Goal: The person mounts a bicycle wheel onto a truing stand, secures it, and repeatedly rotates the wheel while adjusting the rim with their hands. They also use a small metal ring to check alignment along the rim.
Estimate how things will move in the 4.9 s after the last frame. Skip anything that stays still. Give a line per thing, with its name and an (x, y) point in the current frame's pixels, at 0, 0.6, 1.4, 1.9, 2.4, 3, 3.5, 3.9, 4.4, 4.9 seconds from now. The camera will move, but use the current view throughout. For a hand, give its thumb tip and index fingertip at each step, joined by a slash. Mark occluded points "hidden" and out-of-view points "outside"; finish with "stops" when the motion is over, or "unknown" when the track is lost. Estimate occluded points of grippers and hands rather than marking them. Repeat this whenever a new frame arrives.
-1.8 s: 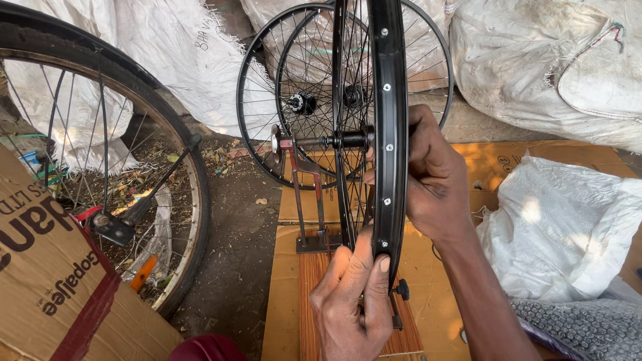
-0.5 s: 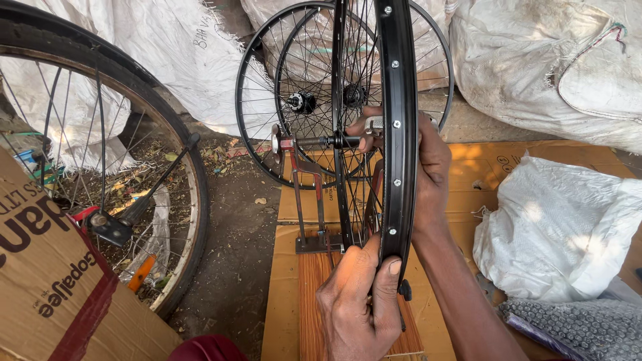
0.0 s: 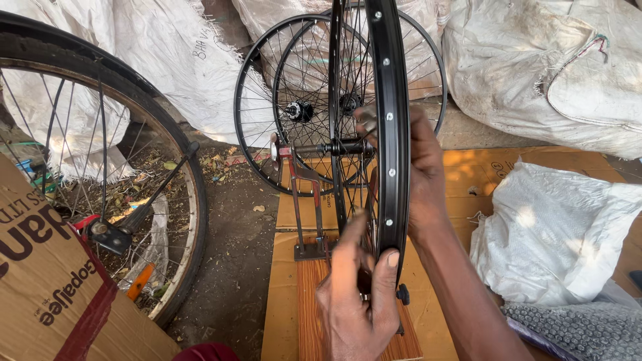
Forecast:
small metal ring spoke wrench: (367, 122) (368, 128) (370, 136) (370, 123) (369, 110) (373, 128) (373, 141) (372, 152) stops
left hand: (389, 249)/(364, 216) (390, 222)/(367, 177) (388, 227)/(365, 183) (386, 217)/(352, 178) (384, 251)/(374, 214) (382, 254)/(374, 219) (387, 238)/(365, 195) (390, 229)/(363, 177) (390, 234)/(365, 181) (391, 229)/(364, 178)
right hand: (374, 143)/(380, 125) (377, 137)/(380, 112) (381, 146)/(409, 145) (387, 150)/(406, 121) (370, 130)/(377, 101) (377, 113)/(361, 127) (378, 155)/(390, 118) (388, 139)/(377, 128) (374, 155)/(408, 157) (367, 163)/(399, 171)

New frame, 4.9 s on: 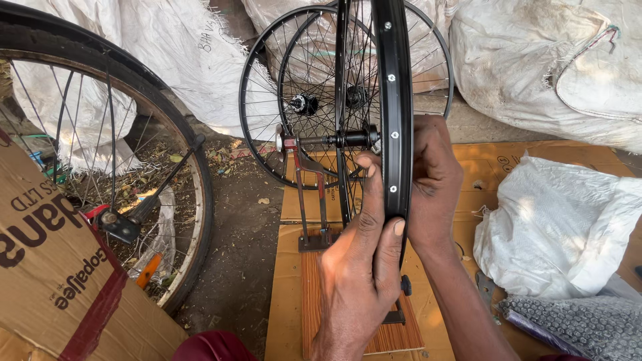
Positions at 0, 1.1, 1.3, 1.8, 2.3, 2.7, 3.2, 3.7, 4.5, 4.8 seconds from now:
small metal ring spoke wrench: (377, 145) (378, 142) (372, 138) hidden hidden hidden hidden (374, 119) hidden hidden
left hand: (395, 219)/(369, 169) (394, 237)/(389, 211) (396, 234)/(385, 205) (400, 190)/(371, 142) (397, 197)/(371, 149) (397, 194)/(371, 145) (388, 209)/(355, 168) (392, 236)/(388, 212) (397, 211)/(369, 162) (396, 208)/(372, 160)
right hand: (373, 155)/(404, 162) (387, 139)/(365, 142) (380, 135)/(367, 133) (410, 124)/(377, 118) (364, 133)/(412, 152) (373, 150)/(402, 160) (378, 160)/(390, 118) (377, 132)/(382, 108) (410, 142)/(386, 135) (379, 156)/(396, 143)

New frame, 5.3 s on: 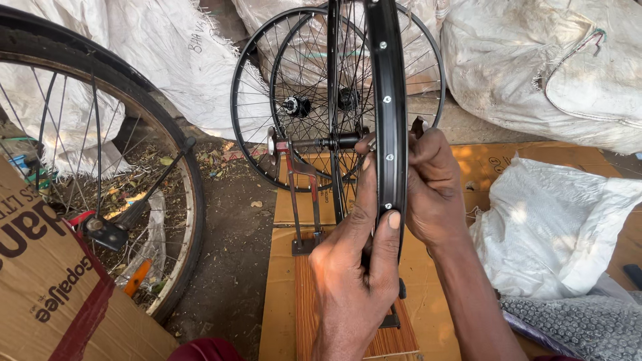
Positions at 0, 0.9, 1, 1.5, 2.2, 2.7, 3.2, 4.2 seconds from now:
black spoked bicycle wheel: (368, 141) (368, 143) (367, 142) (368, 141) (369, 140) (368, 142) (370, 142) (377, 176)
small metal ring spoke wrench: (372, 143) (366, 122) (366, 122) (368, 122) (366, 132) (369, 140) (384, 221) (402, 323)
left hand: (388, 214)/(364, 166) (383, 231)/(379, 213) (383, 230)/(380, 212) (384, 229)/(380, 209) (389, 192)/(357, 144) (388, 199)/(361, 151) (390, 204)/(362, 156) (351, 282)/(359, 280)
right hand: (394, 159)/(409, 162) (373, 140)/(371, 107) (371, 139)/(376, 109) (378, 133)/(372, 109) (385, 141)/(380, 124) (363, 139)/(397, 135) (379, 152)/(403, 158) (396, 340)/(401, 330)

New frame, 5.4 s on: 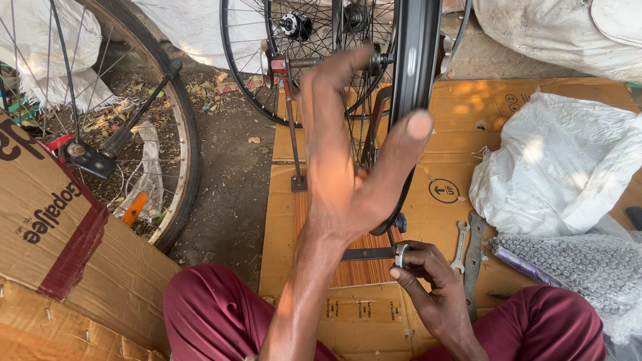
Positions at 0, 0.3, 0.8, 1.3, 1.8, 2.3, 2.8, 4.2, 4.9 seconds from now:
black spoked bicycle wheel: (396, 85) (390, 72) (386, 84) (390, 70) stops
small metal ring spoke wrench: (401, 255) (400, 256) (400, 258) (482, 184) (437, 22) (443, 26) (425, 33) (452, 20) (427, 26)
left hand: (414, 121)/(362, 76) (352, 145)/(377, 125) (299, 191)/(332, 200) (289, 147)/(275, 132) (251, 0)/(267, 46) (267, 31)/(271, 61) (269, 11)/(276, 52) (254, 35)/(272, 56) (264, 26)/(268, 62)
right hand: (395, 274)/(398, 262) (394, 274)/(398, 262) (395, 275)/(397, 266) (486, 188)/(466, 181) (429, 24)/(426, 35) (432, 31)/(432, 37) (425, 37)/(424, 36) (436, 29)/(440, 29) (422, 31)/(426, 45)

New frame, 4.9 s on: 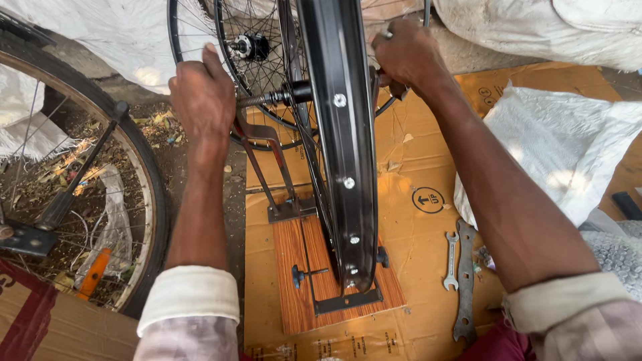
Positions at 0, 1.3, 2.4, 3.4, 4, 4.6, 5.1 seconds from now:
small metal ring spoke wrench: (386, 33) (405, 37) (402, 21) (405, 31) (399, 27) (396, 32) (407, 34)
left hand: (211, 55)/(223, 91) (226, 46)/(222, 88) (202, 41)/(226, 82) (211, 59)/(228, 88) (221, 47)/(230, 82) (222, 52)/(226, 84) (215, 54)/(229, 81)
right hand: (382, 40)/(388, 54) (390, 38)/(398, 29) (390, 30)/(401, 32) (391, 36)/(395, 29) (394, 34)/(395, 26) (394, 37)/(388, 48) (391, 31)/(394, 20)

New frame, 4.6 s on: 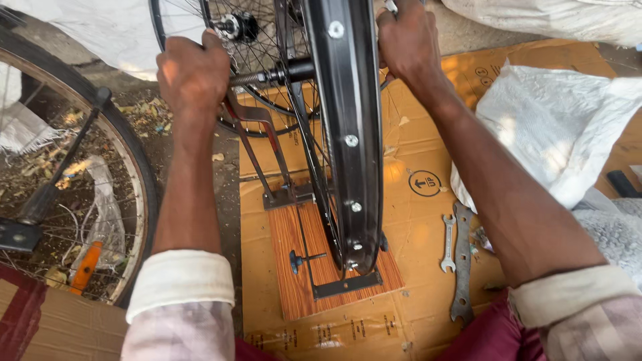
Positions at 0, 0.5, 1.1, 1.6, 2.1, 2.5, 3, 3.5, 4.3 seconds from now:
black spoked bicycle wheel: (336, 100) (336, 100) (336, 100) (336, 100) (336, 100) (336, 100) (329, 111) (308, 101) (317, 108)
small metal ring spoke wrench: (390, 6) (402, 9) (401, 225) (412, 213) (413, 213) (417, 216) (410, 225) (420, 227) (404, 239)
left hand: (207, 30)/(212, 65) (198, 32)/(216, 62) (192, 36)/(213, 63) (189, 34)/(210, 65) (189, 36)/(212, 63) (190, 34)/(188, 41) outside (265, 222)/(312, 232) (298, 252)/(281, 175)
right hand: (388, 12)/(382, 24) (385, 5)/outside (408, 221)/(392, 236) (413, 218)/(402, 228) (409, 219)/(397, 227) (407, 221)/(398, 228) (401, 231)/(391, 235) (407, 232)/(399, 232) (398, 242)/(391, 253)

